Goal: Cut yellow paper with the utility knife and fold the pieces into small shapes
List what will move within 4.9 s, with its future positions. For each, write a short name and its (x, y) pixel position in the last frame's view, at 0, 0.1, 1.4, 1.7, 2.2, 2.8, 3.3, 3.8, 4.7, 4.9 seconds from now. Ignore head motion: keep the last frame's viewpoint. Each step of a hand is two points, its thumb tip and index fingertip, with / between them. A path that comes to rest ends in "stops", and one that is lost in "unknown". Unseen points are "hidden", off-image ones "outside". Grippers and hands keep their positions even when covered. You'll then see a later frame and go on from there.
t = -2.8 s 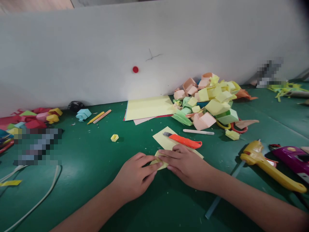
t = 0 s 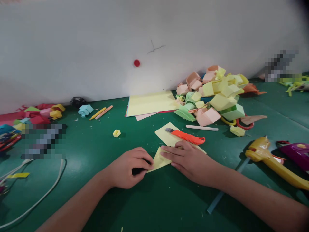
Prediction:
small yellow paper square: (162, 159) (162, 159) (162, 159) (162, 159) (162, 159) (163, 159) (164, 158) (167, 159) (169, 161) (170, 160)
left hand: (146, 169)/(156, 172) (146, 169)/(156, 173) (145, 171)/(153, 175) (146, 173)/(154, 176) (154, 173)/(154, 173) (151, 176)/(156, 177) (147, 176)/(156, 178) (147, 173)/(150, 178) (158, 179)/(163, 178) (158, 179)/(163, 178)
right hand: (173, 163)/(160, 155) (173, 163)/(160, 155) (173, 163)/(160, 154) (173, 163)/(161, 155) (174, 163)/(161, 155) (171, 178)/(159, 171) (173, 170)/(165, 170) (187, 159)/(198, 168) (188, 157)/(198, 164) (193, 154)/(203, 160)

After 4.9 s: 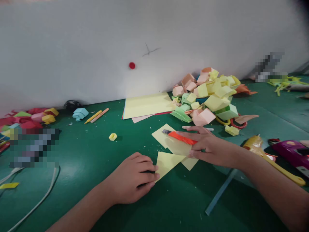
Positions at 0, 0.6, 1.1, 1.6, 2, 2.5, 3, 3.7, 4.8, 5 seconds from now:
small yellow paper square: (167, 163) (165, 163) (164, 170) (164, 170) (164, 167) (163, 170) (165, 170) (162, 163) stops
left hand: (156, 182)/(161, 181) (155, 180)/(159, 155) (158, 185)/(161, 170) (153, 166)/(157, 168) (152, 164)/(157, 158) (147, 163)/(162, 160) (154, 180)/(164, 172) (150, 164)/(156, 157) (156, 173)/(157, 172) (156, 172)/(157, 171)
right hand: (190, 156)/(200, 161) (182, 161)/(180, 160) (180, 164)/(175, 167) (177, 170)/(170, 165) (172, 162)/(172, 142) (180, 165)/(160, 165) (179, 175)/(163, 173) (170, 161)/(165, 155) (172, 169)/(163, 166) (174, 167)/(163, 164)

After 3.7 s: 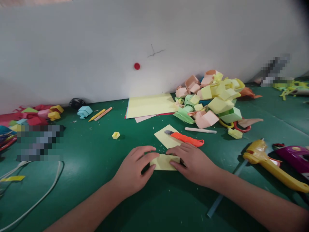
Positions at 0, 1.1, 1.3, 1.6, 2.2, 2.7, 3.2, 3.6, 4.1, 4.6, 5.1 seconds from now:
left hand: (152, 163)/(159, 156) (159, 172)/(159, 171) (158, 171)/(159, 170) (157, 171)/(159, 171) (157, 180)/(157, 175) (156, 183)/(159, 178) (150, 181)/(158, 180) (148, 178)/(151, 184) (151, 167)/(155, 168) (152, 167)/(155, 156) (149, 164)/(152, 167)
right hand: (172, 161)/(167, 155) (175, 169)/(165, 165) (176, 167)/(165, 164) (176, 168)/(165, 164) (176, 168)/(165, 164) (174, 175)/(164, 166) (170, 184)/(159, 170) (179, 170)/(182, 178) (181, 171)/(181, 176) (181, 170)/(185, 173) (182, 174)/(182, 177)

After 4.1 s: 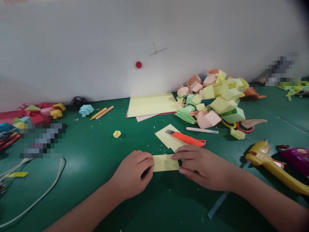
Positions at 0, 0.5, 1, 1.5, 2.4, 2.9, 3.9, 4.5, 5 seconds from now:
small yellow paper square: (165, 163) (164, 162) (164, 157) (166, 161) (164, 168) (166, 165) (164, 164) stops
left hand: (152, 166)/(156, 167) (153, 166)/(156, 155) (150, 163)/(153, 166) (150, 169)/(154, 173) (164, 197)/(162, 176) (157, 174)/(165, 169) (160, 174)/(163, 170) (159, 173)/(165, 169) (158, 175)/(163, 170)
right hand: (181, 171)/(182, 176) (181, 169)/(186, 173) (183, 173)/(183, 176) (189, 170)/(195, 176) (180, 170)/(172, 170) (176, 165)/(173, 168) (173, 168)/(165, 165) stops

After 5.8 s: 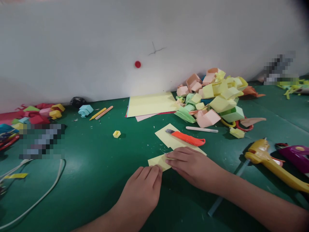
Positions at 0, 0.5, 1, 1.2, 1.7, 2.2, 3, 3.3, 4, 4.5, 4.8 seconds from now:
left hand: (153, 178)/(162, 170) (158, 183)/(163, 173) (155, 181)/(163, 177) (150, 180)/(157, 183) (151, 182)/(155, 186) (151, 182)/(159, 184) (155, 169)/(157, 170) (158, 175)/(159, 168) (164, 183)/(159, 179) (163, 179)/(161, 179) (161, 173)/(163, 172)
right hand: (175, 167)/(165, 163) (176, 171)/(165, 166) (176, 179)/(164, 169) (178, 174)/(169, 170) (183, 168)/(176, 171) (185, 164)/(183, 170) (174, 177)/(169, 169) (174, 173)/(171, 172) (177, 170)/(179, 167) (173, 179)/(171, 176) (171, 170)/(172, 173)

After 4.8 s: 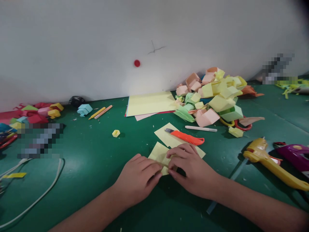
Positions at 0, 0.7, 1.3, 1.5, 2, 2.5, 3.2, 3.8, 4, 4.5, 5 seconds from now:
left hand: (160, 172)/(162, 172) (162, 175)/(164, 174) (160, 181)/(163, 177) (158, 181)/(161, 179) (156, 181)/(158, 182) (155, 180)/(163, 180) (164, 181)/(166, 173) (159, 176)/(165, 173) (161, 181)/(169, 175) (161, 183)/(171, 178) (161, 186)/(174, 179)
right hand: (171, 169)/(171, 173) (170, 166)/(167, 166) (171, 170)/(166, 169) (170, 170)/(166, 169) (171, 171)/(165, 169) (174, 184)/(160, 174) (182, 167)/(175, 169) (177, 168)/(171, 171) (174, 163)/(165, 160) (173, 163)/(165, 156) (171, 162)/(163, 158)

